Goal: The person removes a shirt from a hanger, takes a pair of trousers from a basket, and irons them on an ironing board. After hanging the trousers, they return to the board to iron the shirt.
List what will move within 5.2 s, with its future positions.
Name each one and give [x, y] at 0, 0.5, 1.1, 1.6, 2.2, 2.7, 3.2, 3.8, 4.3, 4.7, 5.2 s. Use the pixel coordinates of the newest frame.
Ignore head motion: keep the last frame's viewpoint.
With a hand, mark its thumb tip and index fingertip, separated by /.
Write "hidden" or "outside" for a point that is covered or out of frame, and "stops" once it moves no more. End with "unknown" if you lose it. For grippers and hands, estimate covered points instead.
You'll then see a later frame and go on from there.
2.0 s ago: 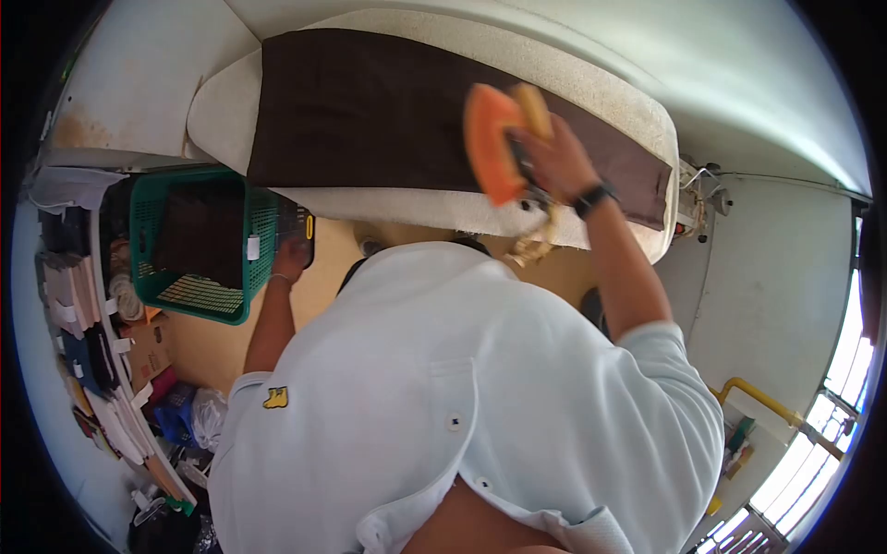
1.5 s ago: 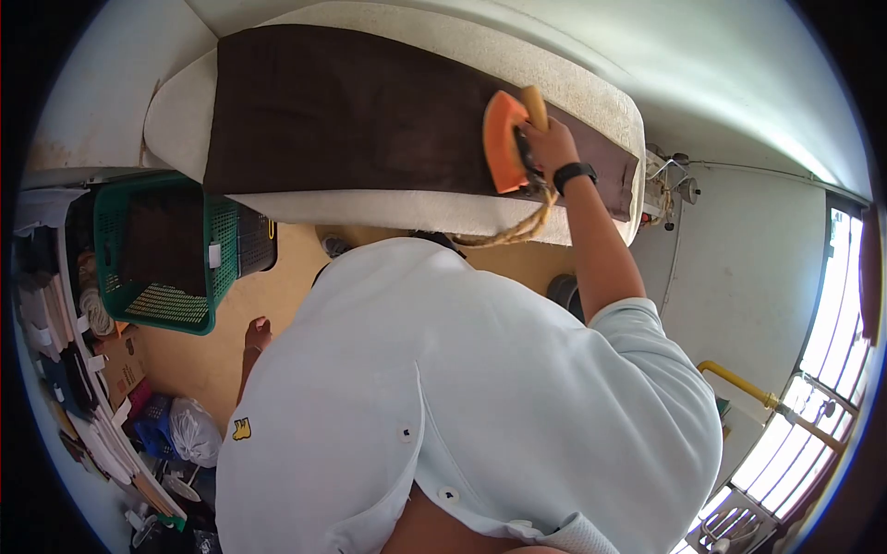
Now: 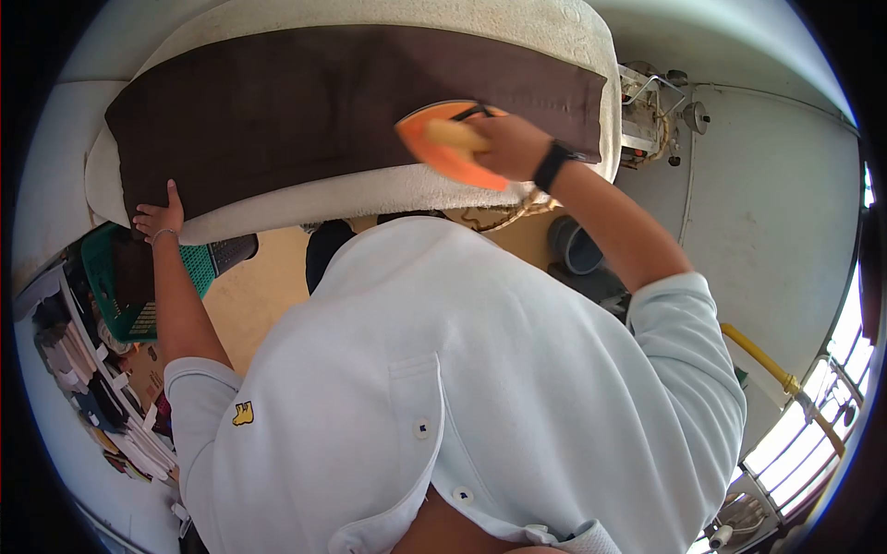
orange iron: [453, 141] [594, 159] [481, 70] [562, 99] [216, 190] [143, 233] [143, 127] [202, 42] [220, 83] [350, 40] [297, 138]
right hand: [479, 151]/[465, 130] [605, 150]/[612, 138] [491, 44]/[504, 44] [568, 87]/[572, 82] [210, 182]/[216, 164] [140, 228]/[140, 211] [138, 112]/[144, 100] [192, 27]/[210, 13] [216, 68]/[235, 50] [349, 19]/[374, 7] [304, 130]/[321, 110]

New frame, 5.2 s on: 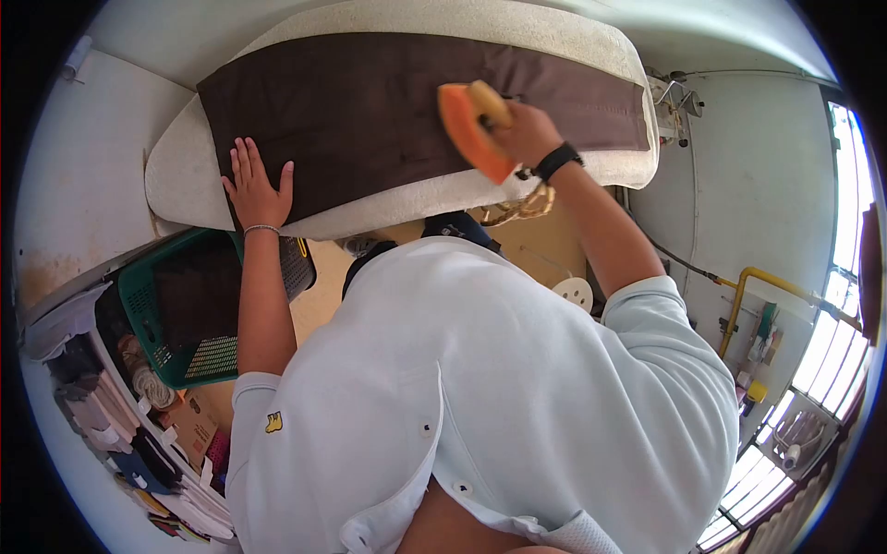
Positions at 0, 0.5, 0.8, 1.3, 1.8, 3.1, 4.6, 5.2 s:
orange iron: [477, 127] [573, 88] [524, 74] [649, 102] [546, 106] [630, 149] [670, 109] hidden
right hand: [493, 120]/[495, 107] [572, 81]/[567, 74] [524, 58]/[517, 52] [648, 91]/[647, 87] [547, 98]/[542, 88] [641, 155]/[623, 142] [668, 93]/[686, 90] [367, 378]/[348, 383]

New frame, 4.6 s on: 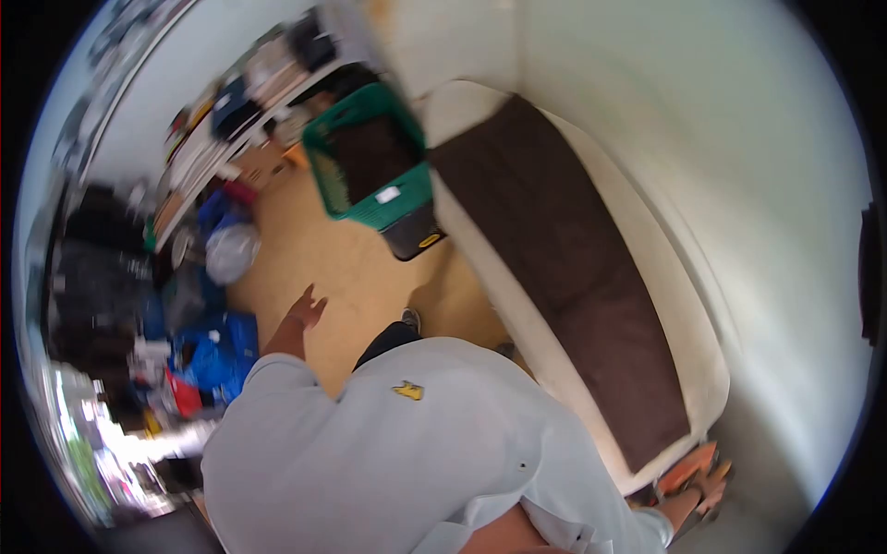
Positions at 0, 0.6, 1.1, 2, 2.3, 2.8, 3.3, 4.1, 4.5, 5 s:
wire hanger with cardboard bar: hidden hidden hidden [167, 205] [167, 205] [172, 206] [158, 153] [278, 407] [451, 417] [644, 454]
left hand: [325, 295]/[310, 281] [298, 383]/[296, 384] [289, 389]/[294, 396] [191, 233]/[196, 236] [174, 202]/[178, 207] [177, 201]/[177, 200] [166, 158]/[167, 157] [274, 298]/[294, 333] [404, 377]/[408, 393] [627, 398]/[621, 408]
right hand: [706, 464]/[721, 477] [341, 274]/[335, 260] [334, 260]/[343, 262] [258, 185]/[263, 185] [258, 192]/[265, 192] [245, 204]/[252, 204] [242, 248]/[250, 246] [291, 390]/[306, 400] [427, 399]/[448, 402] [631, 433]/[643, 427]

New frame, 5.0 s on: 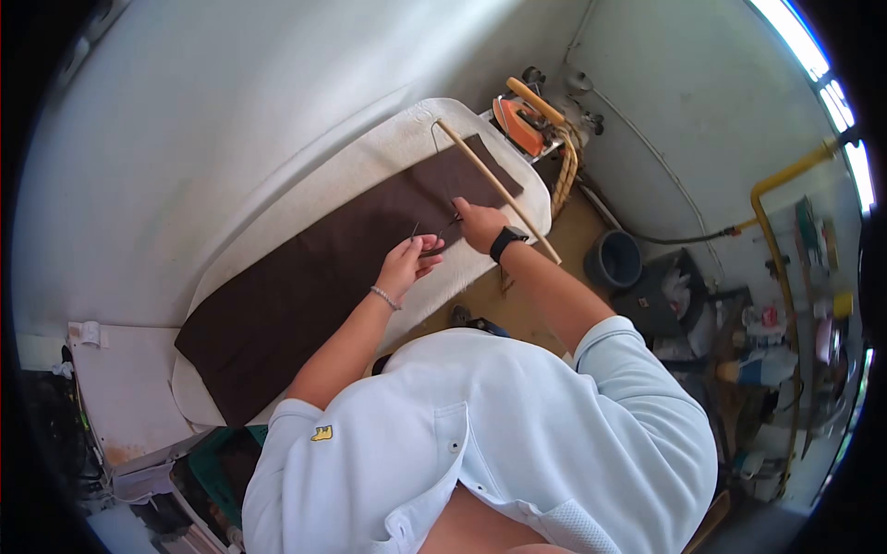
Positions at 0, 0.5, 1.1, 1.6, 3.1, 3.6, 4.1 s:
dark brown trousers: [340, 263] [340, 263] [340, 263] [283, 295] [322, 281] [257, 328] [289, 309]
wire hanger with cardboard bar: [482, 198] [485, 149] [451, 190] [364, 274] [289, 290] [303, 296] [307, 299]
left hand: [418, 235]/[434, 237] [444, 187]/[458, 190] [368, 209]/[387, 219] [259, 291]/[263, 302] [265, 278]/[260, 291] [244, 348]/[230, 333] [224, 394]/[218, 393]
right hand: [465, 215]/[459, 202] [482, 161]/[496, 155] [457, 138]/[459, 124] [205, 187]/[207, 148] [464, 174]/[466, 147] [290, 258]/[288, 247] [295, 258]/[293, 250]

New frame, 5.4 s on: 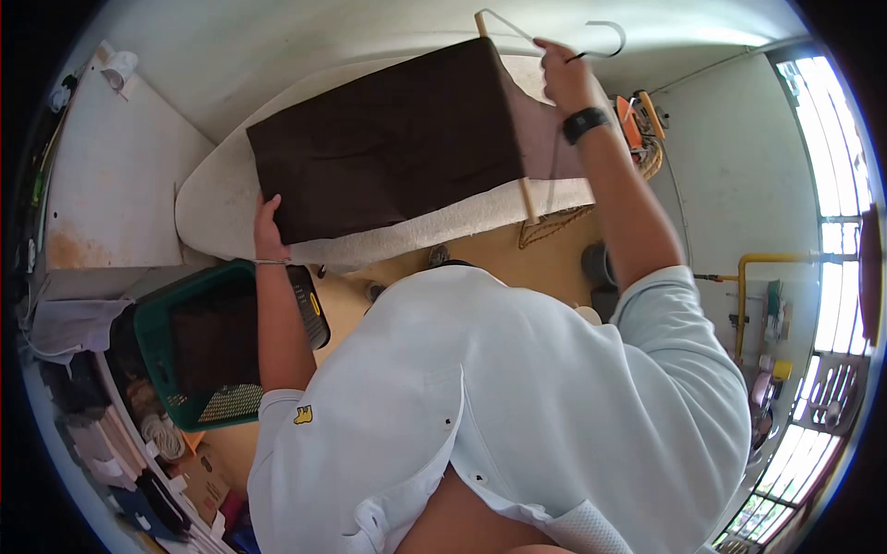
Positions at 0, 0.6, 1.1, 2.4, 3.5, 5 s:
dark brown trousers: [409, 138] [664, 160] [642, 207] [342, 463] [266, 418] [268, 397]
wire hanger with cardboard bar: [527, 104] [808, 267] [784, 270] [319, 506] [252, 449] [255, 420]
left hand: [280, 193]/[280, 173] [520, 217]/[520, 198] [532, 253]/[529, 252] [358, 502]/[353, 490] [261, 456]/[257, 441] [261, 421]/[263, 409]

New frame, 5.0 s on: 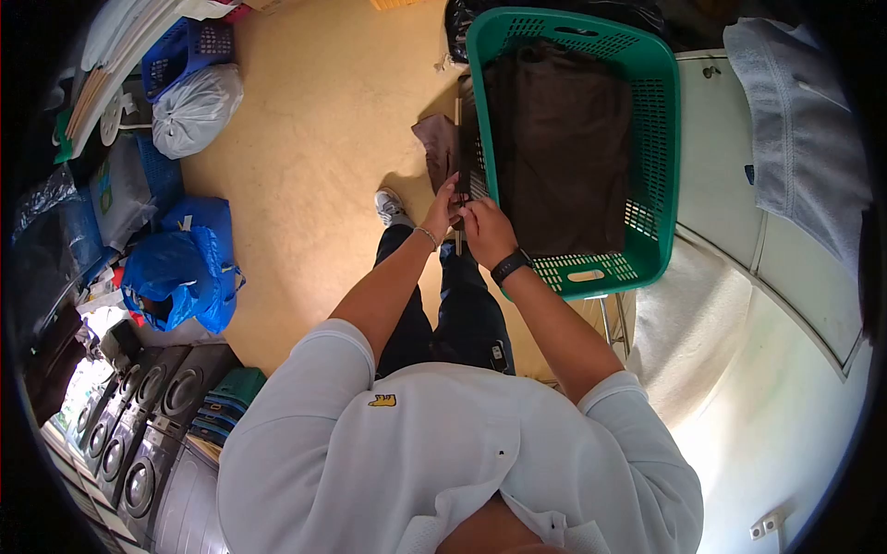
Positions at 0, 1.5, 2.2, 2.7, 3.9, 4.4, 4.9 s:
wire hanger with cardboard bar: [459, 173] [483, 182] [481, 190] hidden hidden hidden hidden
dark brown collared shirt: [559, 150] [559, 150] [551, 152] [568, 156] [567, 496] [630, 458] [629, 414]
left hand: [449, 177]/[455, 169] [491, 199]/[489, 184] [450, 217]/[441, 197] [544, 276]/[530, 245] [567, 504]/[577, 508] [706, 458]/[709, 456] [642, 438]/[643, 433]
right hand: [461, 208]/[466, 204] [492, 188]/[505, 176] [551, 82]/[563, 59] [563, 227]/[571, 202] outside [643, 509]/[645, 514] [637, 437]/[634, 434]

